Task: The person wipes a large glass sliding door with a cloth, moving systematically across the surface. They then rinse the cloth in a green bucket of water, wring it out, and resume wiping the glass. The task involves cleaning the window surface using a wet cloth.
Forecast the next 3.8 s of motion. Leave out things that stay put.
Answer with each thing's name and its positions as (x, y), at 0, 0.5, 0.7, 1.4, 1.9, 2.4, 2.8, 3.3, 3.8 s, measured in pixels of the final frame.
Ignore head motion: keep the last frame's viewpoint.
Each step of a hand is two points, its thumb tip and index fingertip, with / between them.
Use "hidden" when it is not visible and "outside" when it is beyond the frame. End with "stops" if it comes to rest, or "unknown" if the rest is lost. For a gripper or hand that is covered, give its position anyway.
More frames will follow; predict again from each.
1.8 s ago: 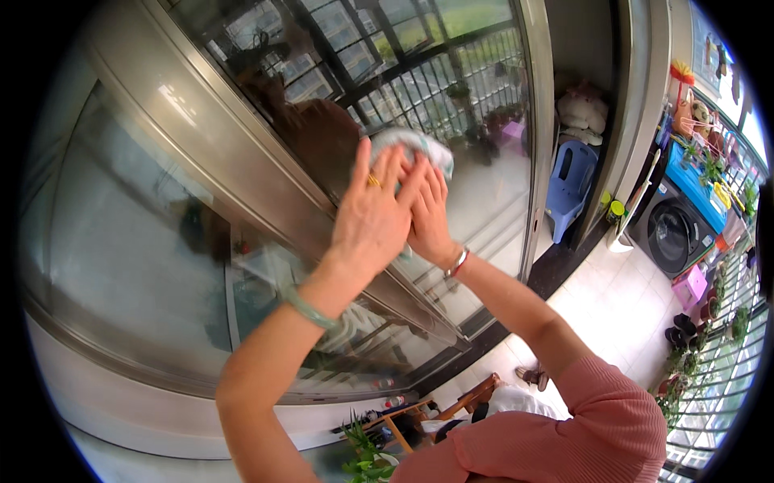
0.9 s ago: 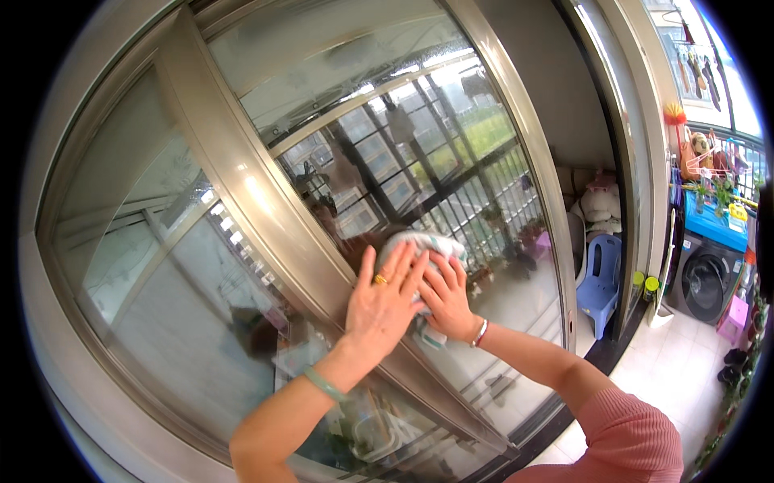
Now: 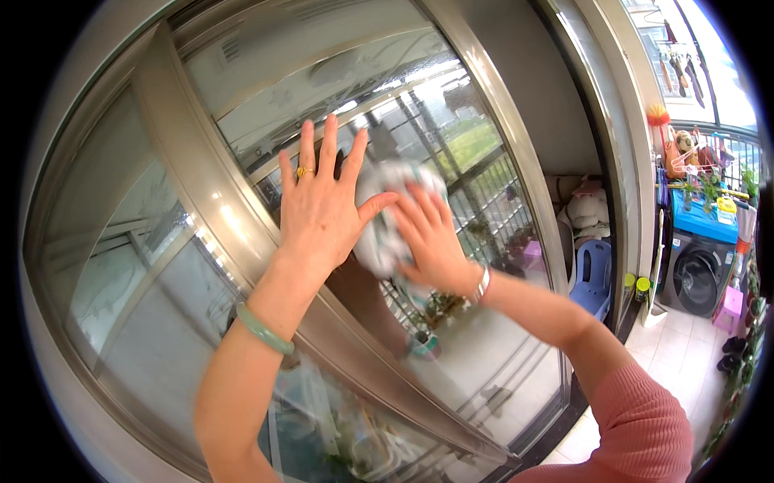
white cloth with teal stripes: (397, 211) (339, 12) (356, 43) (451, 198) (450, 74) (497, 278) (460, 117) (519, 190) (536, 273)
left hand: (386, 191)/(361, 127) (384, 121)/(371, 63) (367, 138)/(351, 85) (440, 175)/(428, 113) (489, 153)/(488, 114) (508, 244)/(513, 209) (467, 97)/(466, 69) (539, 241)/(540, 203) (553, 311)/(558, 278)
right hand: (398, 257)/(384, 203) (324, 35)/(333, 3) (342, 19)/outside (444, 220)/(446, 169) (443, 110)/(459, 77) (492, 302)/(502, 264) (435, 87)/(442, 53) (503, 211)/(525, 180) (529, 284)/(548, 258)

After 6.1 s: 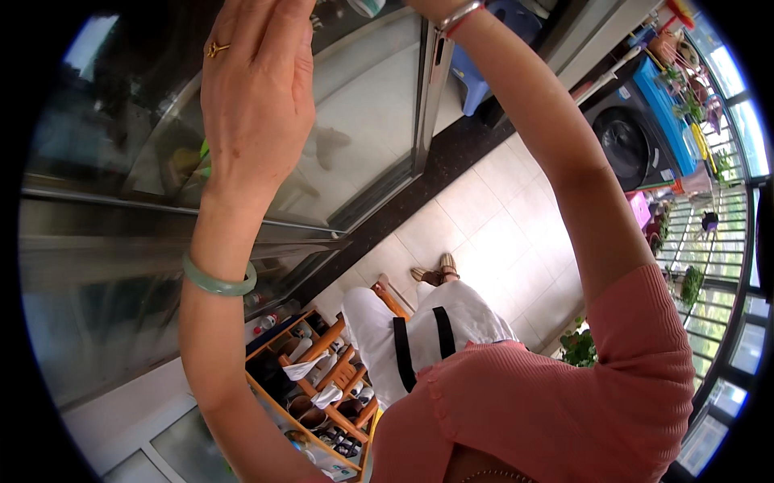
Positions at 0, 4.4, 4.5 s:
white cloth with teal stripes: (366, 6) (307, 15) (304, 12)
left hand: (295, 27)/outside (360, 59)/(304, 36) (364, 60)/(310, 37)

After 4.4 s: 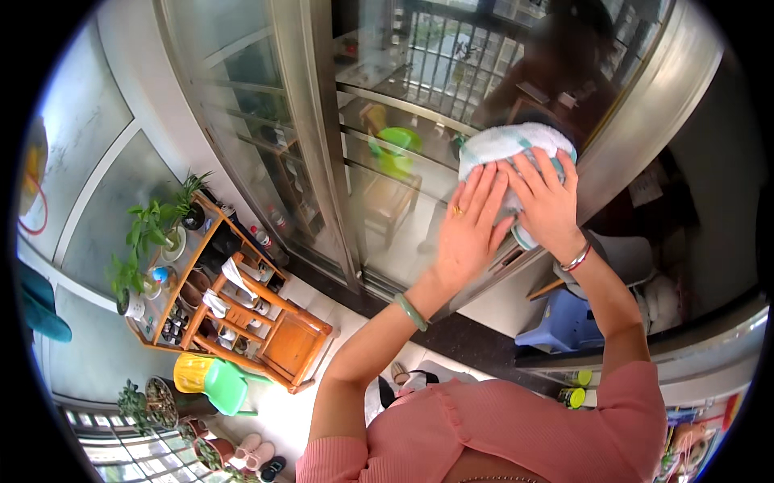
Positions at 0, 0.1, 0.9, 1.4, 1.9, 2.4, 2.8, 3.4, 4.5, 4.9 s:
white cloth with teal stripes: (518, 163) (519, 160) (541, 193) (551, 203) (542, 197) (542, 197) (552, 207) (548, 225) (520, 254) (524, 238)
left hand: (506, 216)/(501, 170) (507, 220)/(502, 174) (536, 258)/(529, 209) (534, 261)/(539, 218) (522, 267)/(534, 213) (521, 267)/(530, 213) (529, 272)/(540, 223) (526, 275)/(530, 240) (533, 294)/(514, 265) (545, 278)/(519, 244)
right hand: (522, 188)/(504, 158) (523, 190)/(504, 162) (547, 216)/(531, 198) (554, 225)/(541, 208) (538, 227)/(533, 205) (538, 226)/(534, 206) (549, 230)/(540, 213) (549, 243)/(536, 232) (530, 269)/(512, 258) (535, 253)/(518, 235)

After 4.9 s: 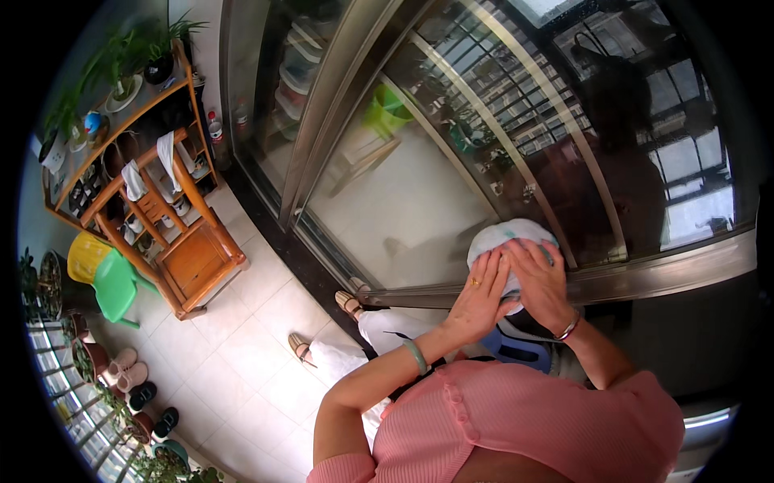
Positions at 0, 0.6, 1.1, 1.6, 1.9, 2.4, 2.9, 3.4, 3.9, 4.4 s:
white cloth with teal stripes: (514, 251) (459, 95) (486, 218) (399, 100) (399, 209) (489, 142) (368, 136) (338, 218) (385, 273) (323, 220)
left hand: (515, 301)/(507, 255) (462, 133)/(438, 94) (493, 246)/(471, 209) (406, 123)/(396, 106) (398, 225)/(388, 208) (507, 176)/(485, 134) (363, 154)/(357, 136) (335, 230)/(336, 223) (385, 277)/(382, 274) (324, 230)/(321, 226)
right hand: (519, 272)/(511, 245) (452, 128)/(447, 94) (494, 237)/(474, 209) (400, 123)/(389, 96) (404, 225)/(388, 209) (494, 169)/(492, 131) (368, 154)/(358, 136) (340, 230)/(332, 222) (386, 279)/(385, 275) (325, 229)/(321, 224)

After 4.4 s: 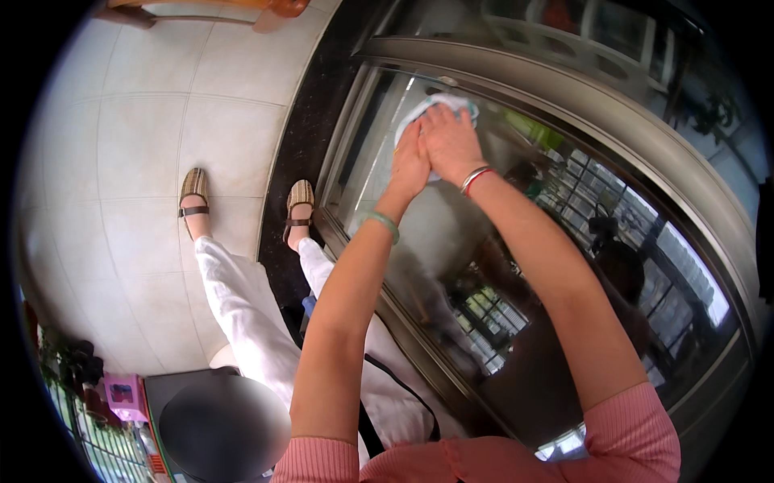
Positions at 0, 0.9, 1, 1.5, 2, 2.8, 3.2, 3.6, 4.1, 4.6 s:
white cloth with teal stripes: (435, 127) (393, 121) (365, 147) (375, 122) (372, 90) (368, 96) (368, 93) (342, 156) (366, 84) (332, 196)
left hand: (422, 137)/(417, 122) (383, 130)/(381, 122) (362, 158)/(359, 148) (371, 135)/(370, 126) (354, 109)/(357, 99) (360, 111)/(357, 100) (335, 137)/(328, 128) (336, 159)/(331, 149) (307, 157)/(303, 151) (316, 203)/(311, 198)
right hand: (426, 139)/(425, 124) (384, 133)/(385, 123) (363, 160)/(364, 152) (375, 138)/(375, 131) (363, 105)/(367, 95) (366, 108)/(369, 100) (364, 99)/(366, 89) (342, 164)/(338, 156) (361, 100)/(362, 91) (323, 218)/(321, 208)

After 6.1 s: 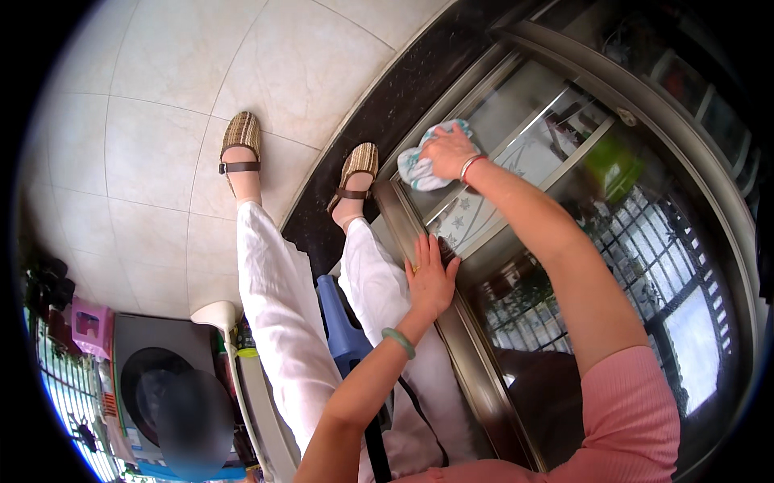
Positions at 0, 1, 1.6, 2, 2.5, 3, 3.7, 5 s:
white cloth with teal stripes: (434, 155) (431, 164) (470, 129) (444, 215) (490, 287) (522, 241) (515, 208) (557, 142)
left hand: (456, 258)/(429, 234) (438, 207)/(419, 187) (446, 208)/(429, 185) (453, 259)/(435, 228) (499, 335)/(481, 295) (540, 311)/(517, 264) (504, 369)/(492, 324) (531, 274)/(527, 228)
right hand: (437, 162)/(425, 161) (431, 175)/(424, 169) (460, 149)/(455, 135) (435, 236)/(432, 227) (482, 320)/(478, 304) (519, 264)/(513, 248) (506, 226)/(499, 212) (547, 155)/(547, 141)

